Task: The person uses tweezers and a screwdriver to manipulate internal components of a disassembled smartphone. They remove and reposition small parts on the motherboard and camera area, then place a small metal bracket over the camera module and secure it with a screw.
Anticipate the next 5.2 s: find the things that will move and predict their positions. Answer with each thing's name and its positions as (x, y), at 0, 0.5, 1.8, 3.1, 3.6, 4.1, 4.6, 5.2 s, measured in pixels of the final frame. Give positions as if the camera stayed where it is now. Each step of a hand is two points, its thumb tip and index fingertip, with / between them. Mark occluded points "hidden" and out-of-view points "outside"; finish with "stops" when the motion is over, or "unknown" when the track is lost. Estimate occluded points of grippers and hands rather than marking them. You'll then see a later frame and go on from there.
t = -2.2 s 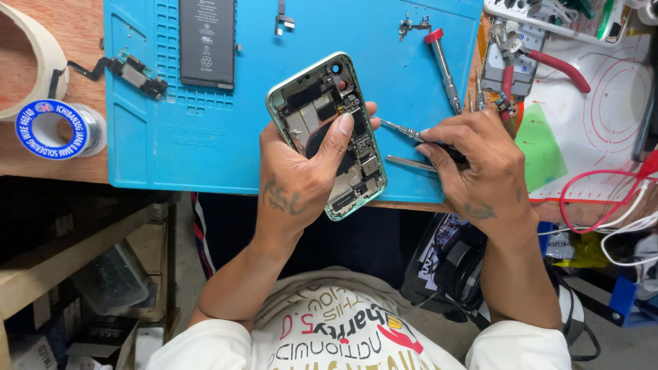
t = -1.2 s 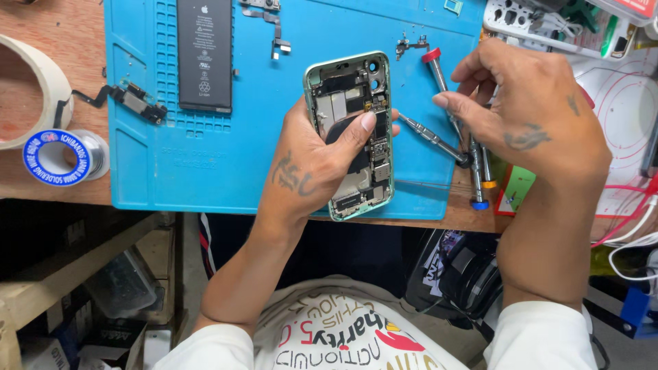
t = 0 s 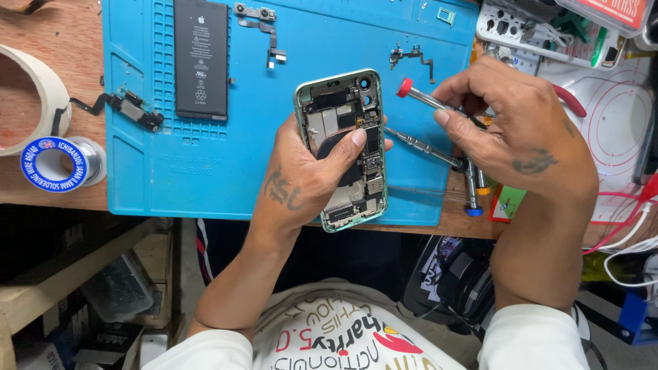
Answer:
red-capped screwdriver: (442, 106) (432, 111) (425, 119) (430, 95) (430, 128) (432, 110) (436, 101) (441, 85)
black-capped silver screwdriver: (424, 147) (424, 147) (424, 147) (424, 147) (424, 147) (423, 155) (421, 138) (429, 111)
right hand: (437, 117)/(439, 96) (427, 121)/(424, 96) (413, 114)/(421, 89) (435, 108)/(454, 89) (432, 141)/(438, 119) (429, 133)/(436, 101) (421, 128)/(434, 91) (425, 208)/(435, 182)

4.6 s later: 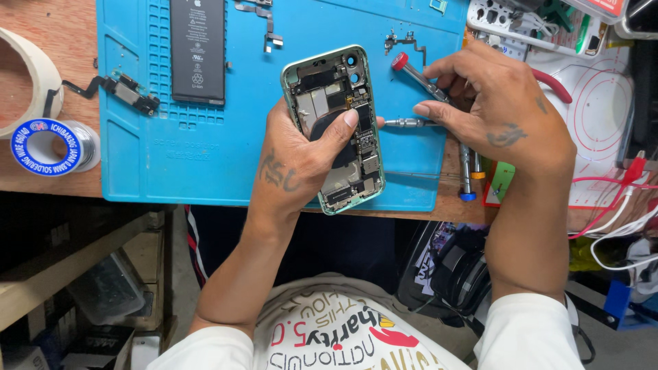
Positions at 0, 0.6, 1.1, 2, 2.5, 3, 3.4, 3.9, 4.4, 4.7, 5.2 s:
opened mint-green smartphone: (334, 129) (330, 129) (342, 135) (353, 135) (354, 135) (352, 136) (351, 138) stops
red-capped screwdriver: (430, 87) (434, 70) stops
black-capped silver screwdriver: (416, 122) (423, 95) stops
long metal tweezers: (409, 175) (409, 175) (554, 141) (462, 149) (459, 146) (461, 143) (460, 145) (458, 140) (457, 144) stops
left hand: (360, 113)/(363, 93) (356, 115)/(357, 102) (361, 125)/(366, 105) (376, 126)/(379, 105) (373, 125)/(376, 108) (373, 126)/(376, 105) (372, 128)/(375, 106) (370, 124)/(374, 109) (369, 128)/(371, 108) stops
right hand: (416, 113)/(428, 75) (421, 193)/(431, 166) (511, 142)/(534, 129) (414, 127)/(445, 125) (413, 127)/(445, 123) (415, 125)/(445, 122) (414, 124)/(441, 123) (414, 123)/(441, 122) (411, 127)/(439, 123) stops

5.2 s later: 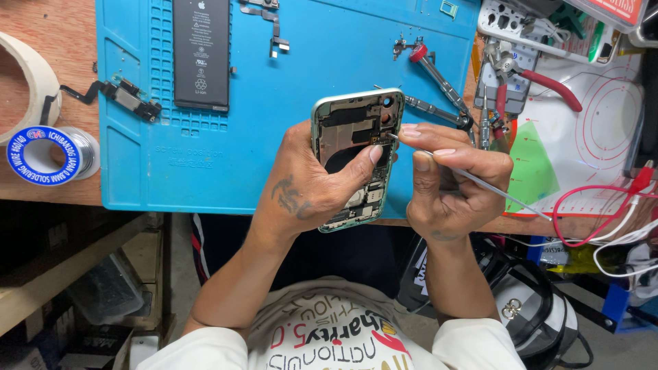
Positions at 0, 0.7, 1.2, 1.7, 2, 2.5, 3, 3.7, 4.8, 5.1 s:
long metal tweezers: (471, 177) (472, 169) (470, 170) (474, 163) (472, 165) (471, 171) (473, 171) stops

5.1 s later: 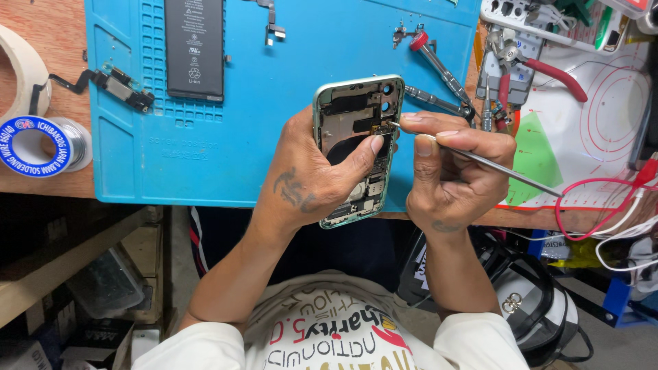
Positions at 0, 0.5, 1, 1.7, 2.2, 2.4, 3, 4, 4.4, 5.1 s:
left hand: (380, 142)/(377, 115) (378, 140)/(376, 114) (381, 135)/(378, 111) (378, 138)/(378, 113) (375, 136)/(377, 119) (374, 130)/(376, 118) stops
right hand: (424, 135)/(453, 134) (421, 134)/(452, 134) (436, 135)/(467, 135) (414, 139)/(438, 137) (416, 138)/(440, 134) (421, 137)/(444, 135) (415, 137)/(437, 132) stops

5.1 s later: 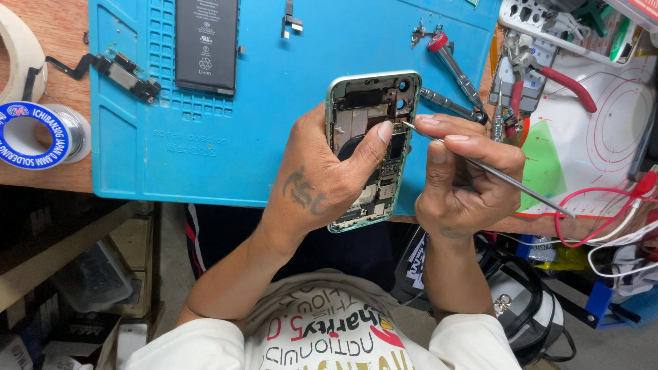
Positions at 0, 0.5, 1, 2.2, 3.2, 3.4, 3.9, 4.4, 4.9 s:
long metal tweezers: (489, 170) (490, 169) (490, 175) (493, 165) (493, 168) (493, 162) (486, 158) (485, 159) (480, 156)

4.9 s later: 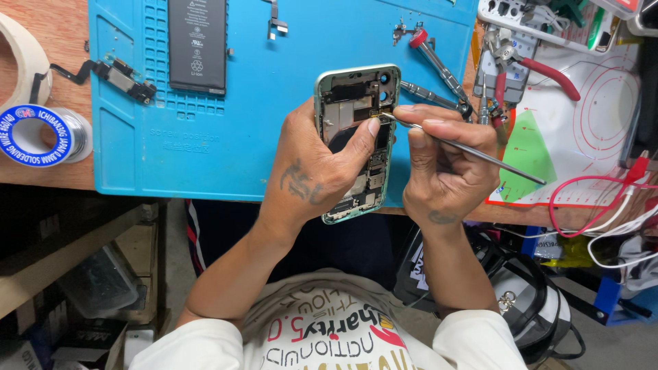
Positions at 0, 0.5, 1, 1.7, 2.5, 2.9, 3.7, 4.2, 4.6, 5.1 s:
opened mint-green smartphone: (355, 144) (354, 147) (325, 130) (315, 125) (334, 123) (354, 135) (357, 141) (340, 125) stops
red-capped screwdriver: (444, 73) (444, 73) (444, 73) (444, 73) (438, 106) (442, 97) (451, 43) (455, 44) (458, 96) (448, 112)
black-capped silver screwdriver: (430, 97) (430, 97) (430, 97) (430, 97) (430, 97) (430, 97) (430, 97) (430, 97) (430, 97) (432, 70)
long metal tweezers: (465, 148) (464, 149) (512, 135) (410, 169) stops
left hand: (379, 124)/(377, 112) (377, 128)/(377, 114) (341, 108)/(345, 88) (317, 125)/(325, 78) (342, 121)/(340, 77) (360, 129)/(362, 85) (363, 137)/(357, 97) (352, 121)/(347, 82) stops
right hand: (414, 130)/(435, 130) (415, 130)/(435, 128) (456, 140)/(463, 122) (446, 94)/(468, 75) (430, 120)/(437, 100) (422, 114)/(419, 75) (400, 118)/(399, 101) (460, 59)/(471, 38) (467, 103)/(463, 85) (439, 90)/(443, 71)

